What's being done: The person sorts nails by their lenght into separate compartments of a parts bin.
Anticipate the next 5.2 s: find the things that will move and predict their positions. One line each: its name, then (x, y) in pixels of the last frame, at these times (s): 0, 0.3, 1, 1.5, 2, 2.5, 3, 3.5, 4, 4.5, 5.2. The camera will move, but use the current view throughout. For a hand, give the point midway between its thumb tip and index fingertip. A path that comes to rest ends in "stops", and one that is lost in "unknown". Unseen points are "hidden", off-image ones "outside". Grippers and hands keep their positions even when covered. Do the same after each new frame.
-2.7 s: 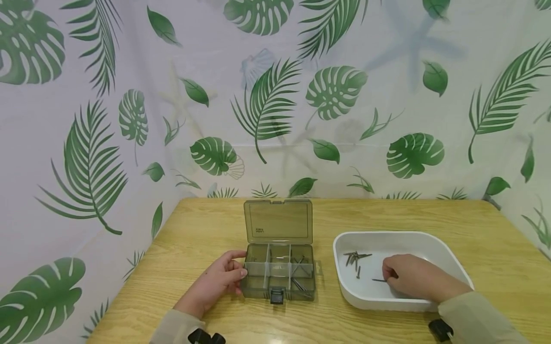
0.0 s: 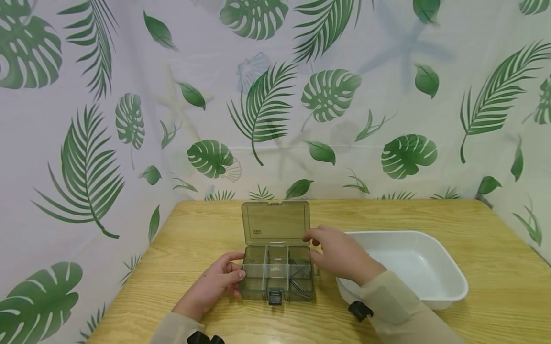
short metal nail: hidden hidden hidden hidden (365, 265) (370, 268) (375, 271) (368, 265) (344, 263) (299, 264) hidden
right hand: (312, 240) (325, 241) (363, 250) (364, 257) (368, 264) (375, 268) (376, 264) (367, 259) (346, 254) (305, 256) (287, 260)

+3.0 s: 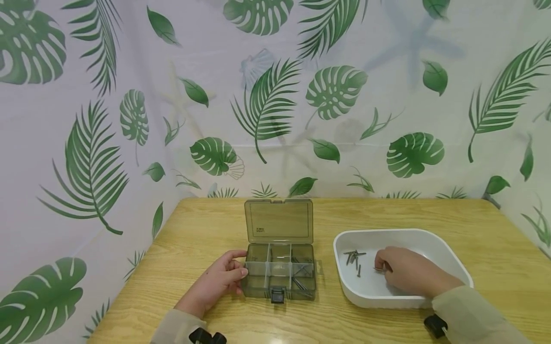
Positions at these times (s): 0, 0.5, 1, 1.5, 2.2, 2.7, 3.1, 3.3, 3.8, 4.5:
short metal nail: (379, 270) (372, 265) (348, 263) (302, 263) hidden hidden hidden hidden hidden hidden
right hand: (381, 264) (371, 258) (350, 253) (309, 255) (290, 259) (307, 253) (324, 247) (337, 243) (361, 255) (365, 267)

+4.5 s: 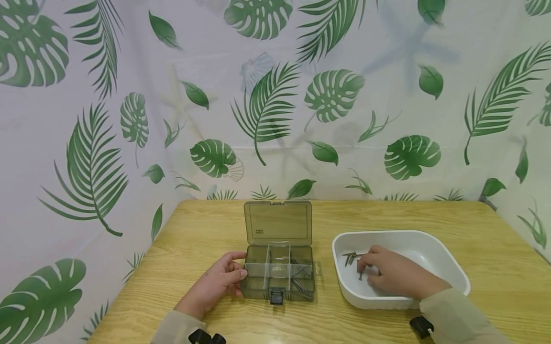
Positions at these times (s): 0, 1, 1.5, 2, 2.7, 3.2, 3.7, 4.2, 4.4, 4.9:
short metal nail: (361, 275) (367, 276) (360, 262) (335, 258) (290, 263) (284, 273) (278, 283) hidden hidden hidden
right hand: (364, 268) (372, 267) (362, 254) (339, 249) (299, 253) (284, 259) (288, 257) (314, 251) (326, 248) (357, 255)

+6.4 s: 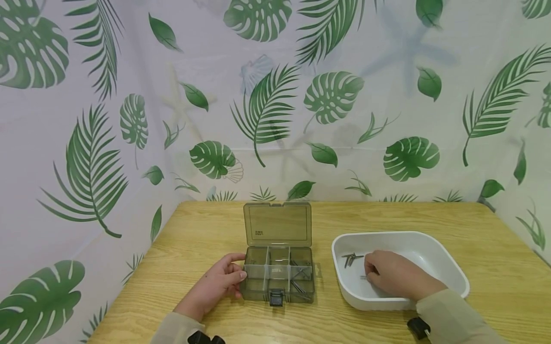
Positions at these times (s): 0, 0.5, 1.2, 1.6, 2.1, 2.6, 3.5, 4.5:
short metal nail: (365, 276) (359, 264) (315, 256) (287, 257) hidden hidden hidden hidden
medium metal nail: (358, 256) (358, 256) (358, 256) (358, 256) (358, 256) hidden hidden (360, 276)
right hand: (369, 267) (357, 256) (321, 250) (297, 249) (289, 249) (316, 248) (357, 257) (368, 268)

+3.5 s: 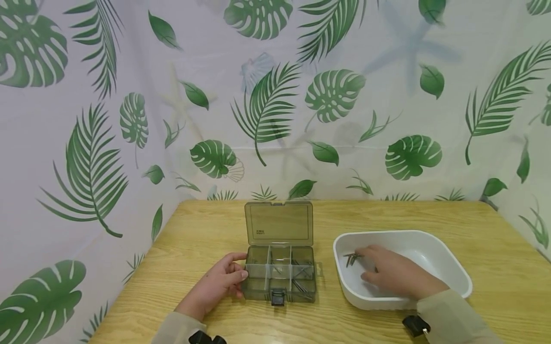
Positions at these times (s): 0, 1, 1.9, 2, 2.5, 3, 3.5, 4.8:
medium metal nail: hidden (362, 275) (368, 277) (365, 272) (341, 262) (311, 258) (280, 260) hidden
right hand: (359, 257) (370, 267) (366, 263) (363, 261) (342, 254) (315, 252) (290, 252) (334, 247)

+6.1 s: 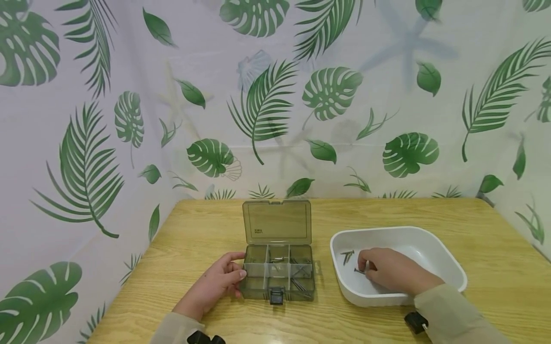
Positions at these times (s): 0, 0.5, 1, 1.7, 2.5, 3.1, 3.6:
flat-headed metal nail: (360, 271) (363, 272) (353, 257) (299, 265) (274, 275) (256, 282) (256, 282)
right hand: (364, 265) (367, 264) (354, 249) (310, 256) (268, 263) (291, 256) (336, 246)

